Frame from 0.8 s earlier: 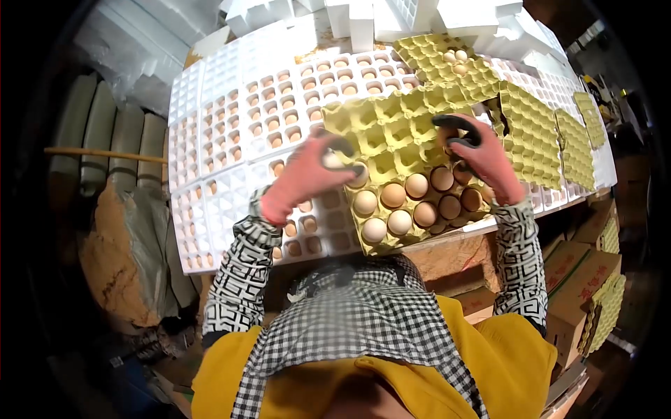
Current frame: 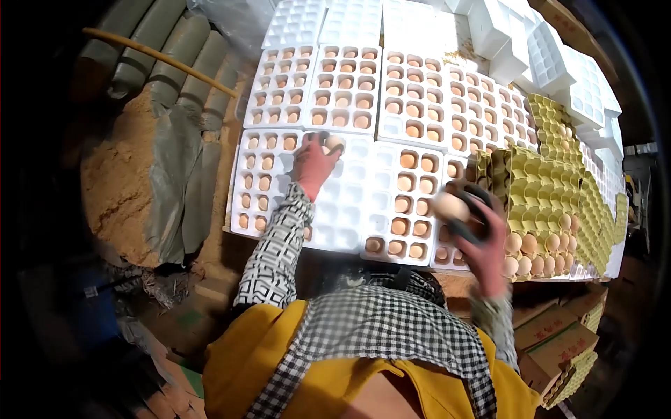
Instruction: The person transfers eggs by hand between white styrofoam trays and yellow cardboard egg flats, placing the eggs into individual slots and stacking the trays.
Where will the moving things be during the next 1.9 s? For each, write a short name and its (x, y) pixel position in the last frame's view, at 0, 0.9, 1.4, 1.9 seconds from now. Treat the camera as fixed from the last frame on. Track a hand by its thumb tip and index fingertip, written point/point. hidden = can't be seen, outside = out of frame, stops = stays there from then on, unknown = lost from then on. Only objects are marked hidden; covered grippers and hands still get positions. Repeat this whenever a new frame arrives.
pair of brown eggs: hidden hidden (607, 238) (605, 254)
left hand: (339, 151)/(323, 135) (423, 164)/(427, 141) (551, 256)/(558, 235) (561, 257)/(561, 235)
right hand: (451, 223)/(463, 195) (554, 217)/(571, 202) (612, 247)/(610, 235) (609, 255)/(608, 239)

